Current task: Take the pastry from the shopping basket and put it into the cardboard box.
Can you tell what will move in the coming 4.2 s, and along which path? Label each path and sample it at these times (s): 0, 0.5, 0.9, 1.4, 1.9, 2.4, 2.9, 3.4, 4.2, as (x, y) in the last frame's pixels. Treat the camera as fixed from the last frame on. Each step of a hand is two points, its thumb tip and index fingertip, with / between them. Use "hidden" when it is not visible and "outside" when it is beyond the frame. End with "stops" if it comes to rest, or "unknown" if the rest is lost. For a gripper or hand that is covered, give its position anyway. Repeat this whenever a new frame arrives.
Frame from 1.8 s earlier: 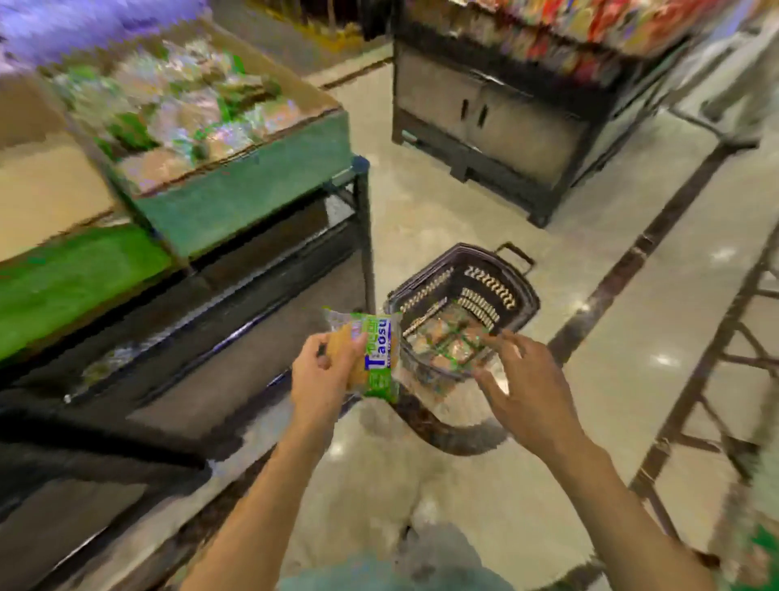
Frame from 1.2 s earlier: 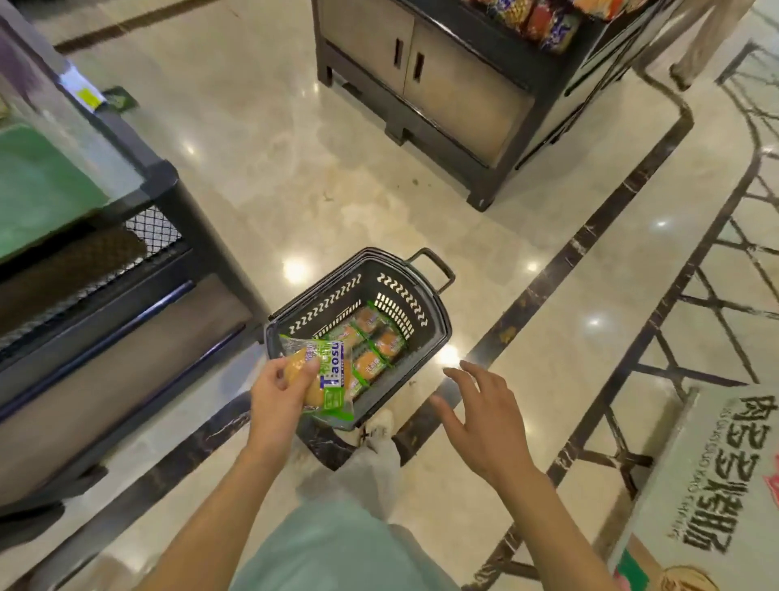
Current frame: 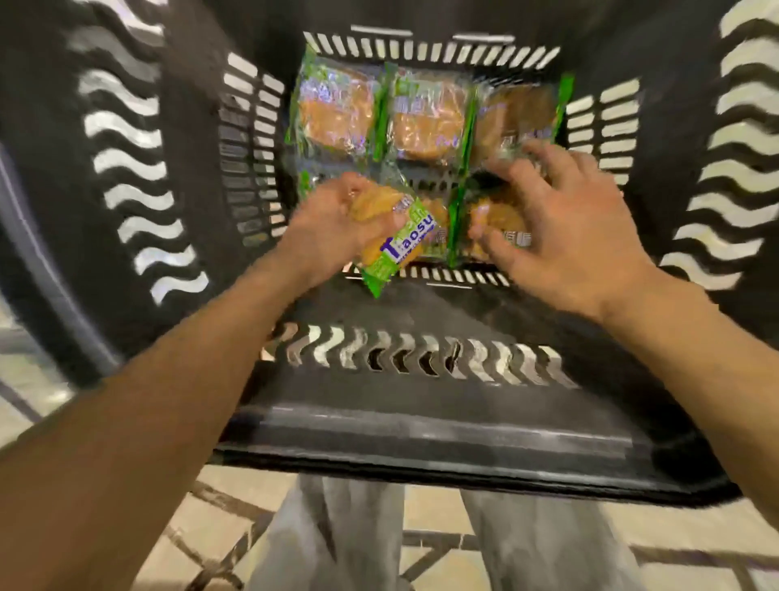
green Taosu pastry packet: (392, 232) (425, 234) (419, 242) (419, 242) hidden hidden hidden hidden hidden
left hand: (406, 226)/(381, 211) (436, 245)/(429, 194) (159, 230)/(132, 75) unknown

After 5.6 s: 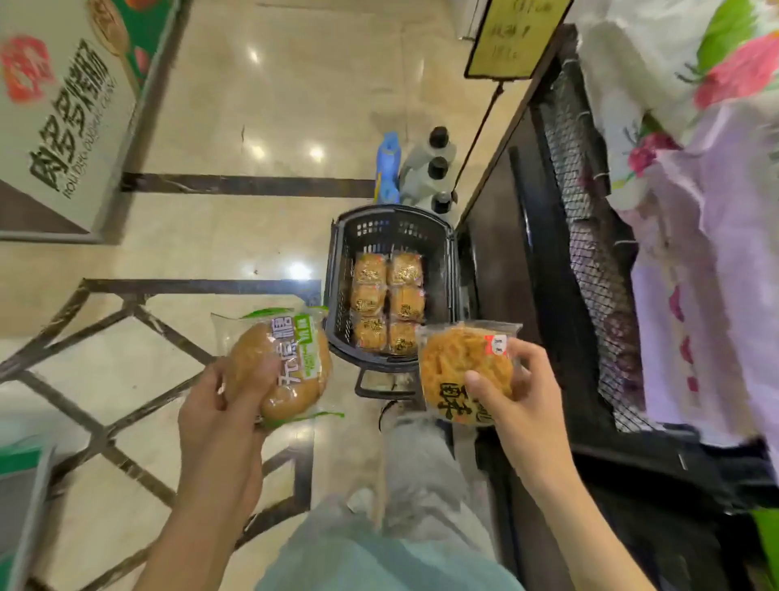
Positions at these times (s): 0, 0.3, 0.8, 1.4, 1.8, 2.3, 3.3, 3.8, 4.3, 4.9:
green-edged sugar-free pastry packet: (278, 366) (340, 276) (357, 279) (368, 284) (364, 285) (361, 286) outside hidden hidden outside
clear pastry packet with red logo: (466, 372) (428, 298) (403, 332) (402, 330) (403, 334) (404, 331) hidden hidden hidden hidden
left hand: (273, 357)/(263, 344) (348, 255)/(326, 261) (360, 273)/(352, 277) (373, 280)/(364, 279) (369, 279)/(360, 278) (366, 280)/(356, 282) outside unknown
right hand: (468, 376)/(491, 349) (427, 293)/(440, 285) (403, 328)/(413, 325) (398, 330)/(415, 319) (388, 344)/(395, 325) (393, 339)/(399, 319) outside unknown

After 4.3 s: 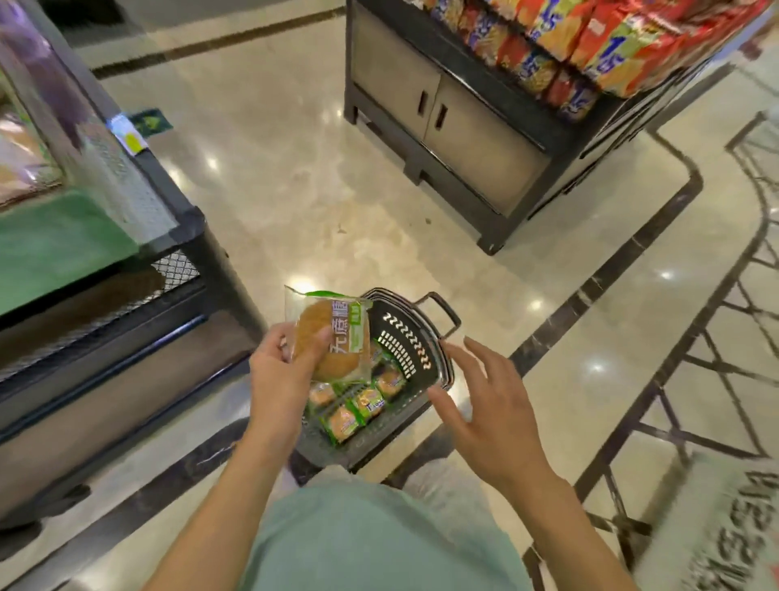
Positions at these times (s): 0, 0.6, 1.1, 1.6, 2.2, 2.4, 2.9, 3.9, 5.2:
green-edged sugar-free pastry packet: (331, 338) (375, 315) (349, 373) (349, 363) (349, 369) stops
left hand: (328, 332)/(320, 334) (374, 310)/(366, 317) (352, 371)/(344, 372) (358, 365)/(348, 367) (351, 382)/(339, 360) (355, 382)/(338, 361) (363, 369)/(345, 345) outside outside
right hand: (434, 379)/(446, 344) (451, 279)/(438, 269) (360, 332)/(353, 316) (346, 326)/(338, 310) (350, 330)/(341, 313) (350, 333)/(341, 314) (363, 338)/(350, 320) (23, 499)/outside outside

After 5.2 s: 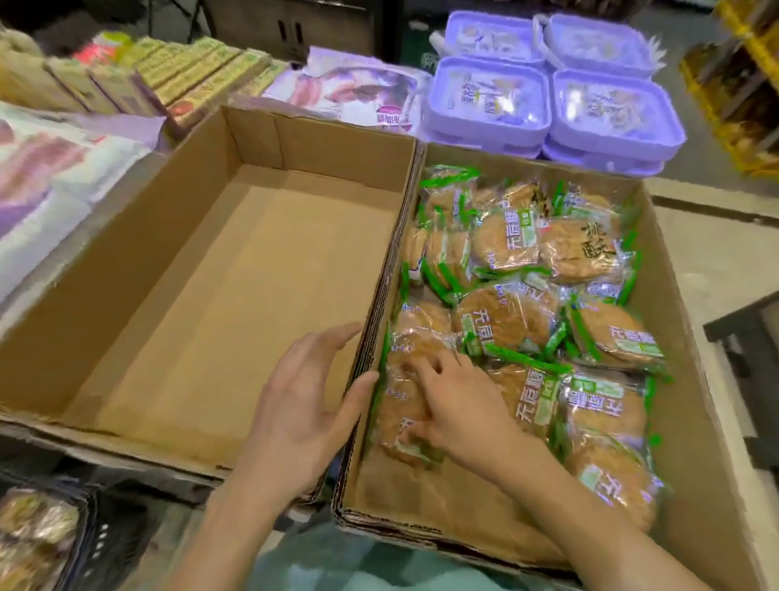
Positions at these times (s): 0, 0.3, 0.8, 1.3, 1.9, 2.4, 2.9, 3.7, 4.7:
green-edged sugar-free pastry packet: (405, 426) (423, 427) (542, 452) outside hidden hidden outside outside outside
green-edged sugar-free pastry packet: (414, 353) (424, 355) (428, 387) (532, 418) outside outside outside outside outside
left hand: (374, 377)/(364, 328) (410, 347)/(412, 307) (421, 360)/(439, 326) (562, 510)/(549, 426) unknown
right hand: (399, 428)/(407, 355) (421, 435)/(447, 387) (517, 452)/(577, 435) outside unknown

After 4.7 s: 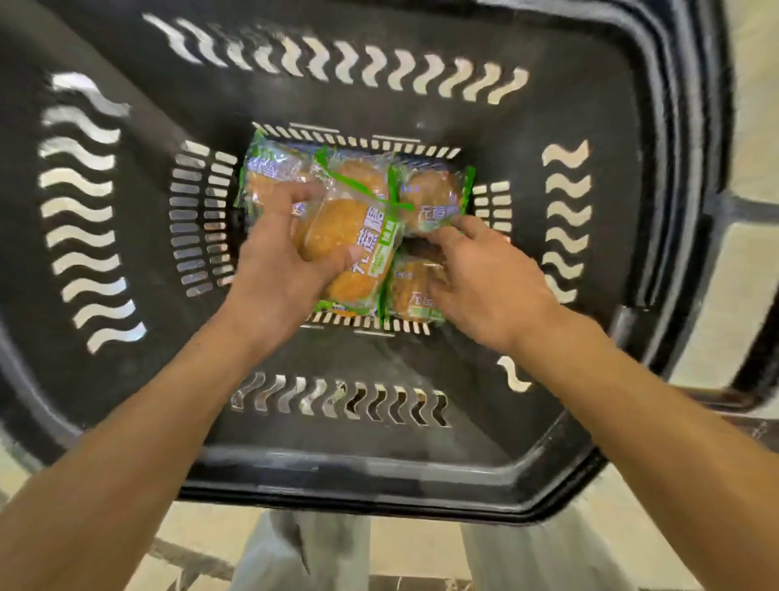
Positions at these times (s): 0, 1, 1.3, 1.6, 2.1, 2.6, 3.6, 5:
green-edged sugar-free pastry packet: (349, 246) (441, 201) (431, 203) (438, 202) stops
left hand: (363, 253)/(327, 197) (462, 248)/(441, 167) (424, 242)/(454, 168) (434, 249)/(468, 170) unknown
right hand: (427, 274)/(427, 221) (638, 196)/(688, 86) (638, 196)/(690, 87) (630, 194)/(685, 87) unknown

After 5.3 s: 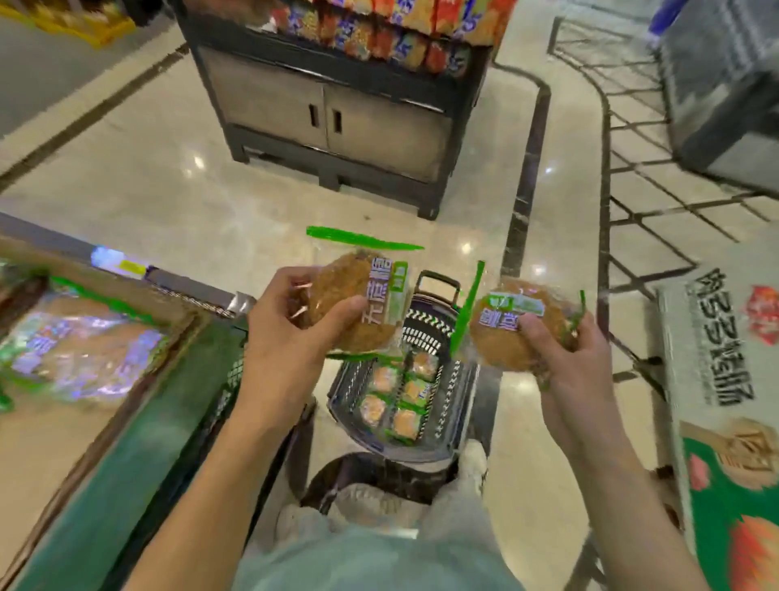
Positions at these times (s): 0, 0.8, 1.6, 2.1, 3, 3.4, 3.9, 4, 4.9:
green-edged sugar-free pastry packet: (359, 299) (395, 370) (380, 403) (377, 408) (371, 409) (376, 412) (376, 412) (376, 412) hidden
green-edged sugar-free pastry packet: (517, 325) (462, 357) (404, 427) (406, 425) (406, 425) (406, 425) (406, 425) (406, 425) hidden
left hand: (362, 300)/(334, 280) (400, 371)/(385, 370) (382, 408)/(368, 404) (383, 407)/(370, 404) (387, 412)/(362, 397) (397, 391)/(371, 376) (355, 418)/(271, 431) (292, 504)/(175, 544) outside
right hand: (526, 318)/(536, 297) (458, 351)/(455, 342) (404, 421)/(404, 410) (412, 391)/(409, 388) (418, 390)/(415, 386) (410, 374)/(399, 366) (390, 298)/(344, 262) (353, 327)/(298, 281) outside

